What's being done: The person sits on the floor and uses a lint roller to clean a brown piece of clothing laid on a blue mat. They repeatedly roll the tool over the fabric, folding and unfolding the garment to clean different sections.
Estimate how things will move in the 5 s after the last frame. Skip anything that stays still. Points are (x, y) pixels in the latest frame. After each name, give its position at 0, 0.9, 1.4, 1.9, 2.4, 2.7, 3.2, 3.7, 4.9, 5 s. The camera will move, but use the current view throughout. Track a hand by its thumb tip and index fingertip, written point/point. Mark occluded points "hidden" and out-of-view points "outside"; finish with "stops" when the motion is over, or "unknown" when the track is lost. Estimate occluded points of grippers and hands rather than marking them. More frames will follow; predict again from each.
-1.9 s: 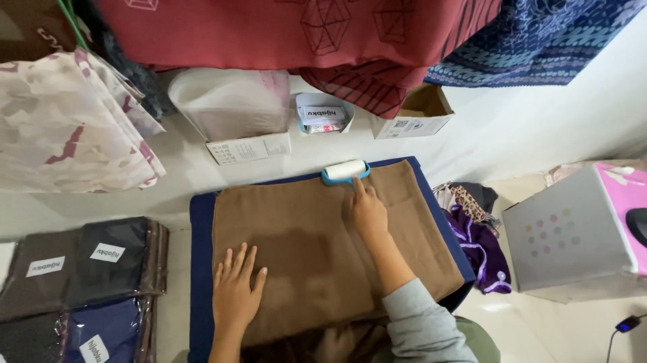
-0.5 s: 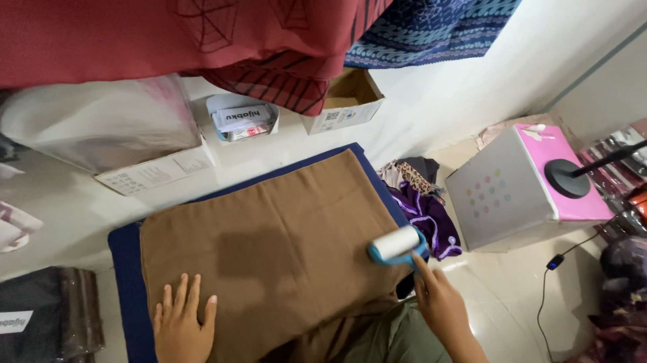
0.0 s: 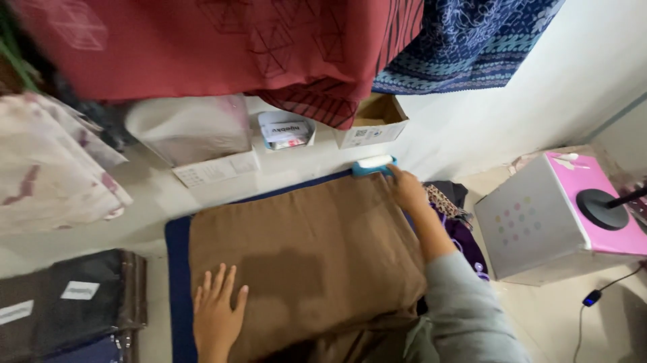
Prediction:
blue lint roller with white roll: (375, 166) (394, 128) stops
brown cloth garment: (303, 262) (309, 270) (317, 258) (315, 256) (316, 258) (316, 259) (320, 280) (304, 256) (306, 267) (309, 269)
left hand: (245, 290)/(232, 267) (173, 341)/(183, 329) outside outside outside outside (170, 311)/(169, 317) (174, 206)/(170, 209) (206, 333)/(195, 316) (206, 335)/(195, 318)
right hand: (386, 177)/(387, 164) (441, 198)/(432, 202) (444, 262)/(448, 265) (433, 277)/(431, 274) (433, 280)/(435, 280) (430, 284)/(434, 284) (456, 213)/(454, 216) (387, 151)/(389, 151) (428, 253)/(433, 260) (430, 241)/(434, 239)

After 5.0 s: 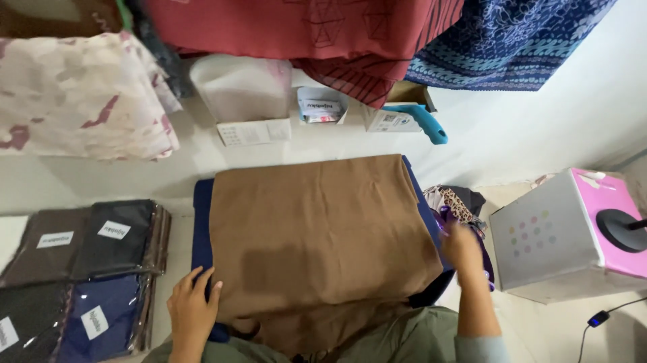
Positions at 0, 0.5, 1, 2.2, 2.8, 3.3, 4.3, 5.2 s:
blue lint roller with white roll: (422, 117) (405, 107) (304, 265) (289, 200) (343, 286) (312, 171) (352, 172) (384, 164)
brown cloth garment: (321, 242) (324, 244) (332, 243) (333, 232) (327, 232) (324, 238) (324, 237) (311, 240)
left hand: (219, 285)/(212, 269) (220, 308)/(216, 313) (226, 273)/(223, 264) (238, 257)/(230, 239) (240, 256)/(232, 241) (239, 259)/(230, 243) (237, 260)/(228, 245) (231, 260)/(222, 246)
right hand: (442, 234)/(446, 233) (420, 117)/(425, 102) (331, 296)/(322, 270) (297, 231)/(297, 208) (363, 329)/(360, 294) (315, 194)/(319, 174) (360, 196)/(361, 176) (393, 182)/(393, 166)

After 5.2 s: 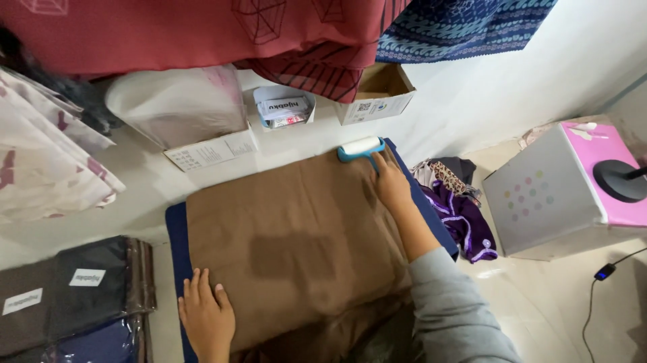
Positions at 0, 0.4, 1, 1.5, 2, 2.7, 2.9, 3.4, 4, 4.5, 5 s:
blue lint roller with white roll: (362, 150) (426, 252) (376, 147) (240, 305) (399, 241) (398, 79) (399, 103) stops
brown cloth garment: (298, 247) (303, 245) (300, 247) (313, 239) (309, 245) (311, 241) (315, 246) (312, 253) (317, 249) (321, 266) (314, 237)
left hand: (217, 286)/(205, 272) (220, 287)/(206, 270) (214, 290)/(200, 273) (212, 289)/(203, 273) (221, 288)/(209, 272) (218, 283)/(203, 266) (214, 283)/(197, 268) (220, 347)/(226, 358) outside (194, 358)/(185, 354) (164, 184)/(163, 187)
right hand: (374, 171)/(372, 153) (446, 296)/(445, 265) (383, 158)/(388, 143) (276, 304)/(259, 297) (433, 238)/(413, 230) (414, 116)/(416, 82) (444, 137)/(436, 113) (436, 255)/(437, 261) (427, 276)/(429, 267) (460, 249)/(466, 255) (422, 117)/(418, 115)

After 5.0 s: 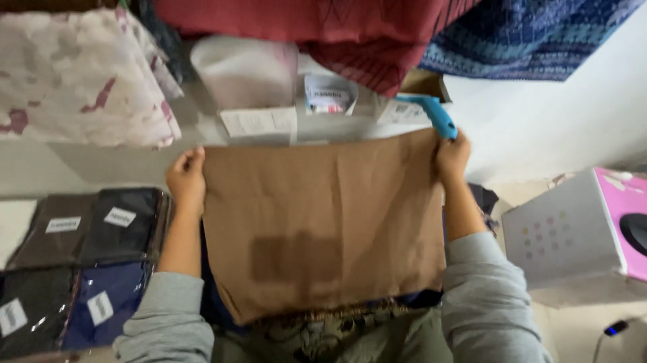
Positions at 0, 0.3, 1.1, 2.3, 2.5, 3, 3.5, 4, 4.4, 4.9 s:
blue lint roller with white roll: (433, 110) (433, 110) (433, 110) (348, 202) (266, 219) (256, 221) (290, 180) (325, 270) (322, 174) (359, 266)
left hand: (201, 150)/(199, 153) (220, 168)/(214, 170) (227, 197)/(211, 190) (236, 244)/(232, 232) (236, 245)/(230, 232) stops
right hand: (448, 137)/(445, 134) (413, 148)/(414, 151) (426, 181)/(434, 179) (384, 248)/(386, 231) (281, 250)/(276, 224) (264, 253)/(262, 227) (300, 210)/(300, 186) (335, 308)/(338, 280) (323, 200)/(331, 179) (370, 308)/(371, 277)

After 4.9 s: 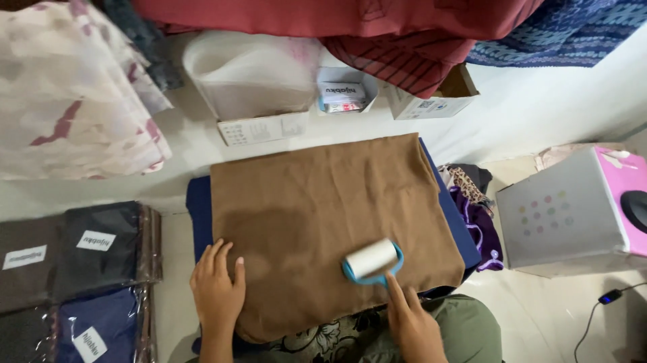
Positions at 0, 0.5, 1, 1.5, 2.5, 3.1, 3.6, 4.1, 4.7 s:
blue lint roller with white roll: (374, 264) (354, 156) (412, 270) (390, 151) (249, 288) (435, 234) (476, 97) (449, 105) (449, 105)
brown cloth garment: (334, 232) (329, 239) (330, 238) (315, 243) (330, 237) (321, 235) (326, 235) (331, 242) (326, 229)
left hand: (240, 259)/(229, 244) (237, 262)/(228, 248) (237, 264)/(227, 248) (232, 265)/(222, 250) (217, 269)/(216, 251) (227, 273)/(218, 252) (227, 271)/(216, 247) (236, 326)/(226, 326) (233, 353)/outside
right hand: (389, 305)/(389, 275) (360, 178)/(363, 158) (426, 309)/(426, 277) (395, 168)/(400, 152) (278, 292)/(265, 282) (464, 234)/(446, 227) (505, 139)/(505, 105) (468, 228)/(462, 225) (443, 260)/(455, 257)

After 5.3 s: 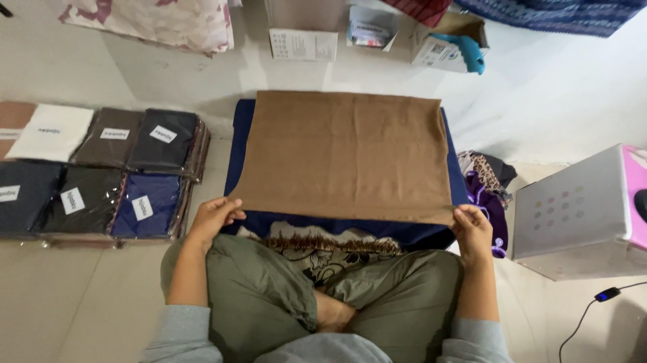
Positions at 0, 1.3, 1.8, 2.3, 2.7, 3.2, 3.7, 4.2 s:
blue lint roller with white roll: (464, 48) (464, 48) (449, 37) (353, 176) (314, 183) (479, 195) (479, 40) (463, 51)
left hand: (243, 200)/(239, 212) (250, 193)/(239, 188) (279, 179)/(280, 166) (276, 177)/(280, 166) (270, 178)/(276, 161) (273, 176)/(278, 162) (271, 178)/(274, 163) (253, 207)/(258, 195)
right hand: (455, 209)/(461, 208) (462, 177)/(463, 173) (461, 44)/(465, 39) (385, 186)/(374, 177) (333, 177)/(325, 172) (504, 188)/(490, 184) (497, 56)/(497, 37) (468, 208)/(447, 196)

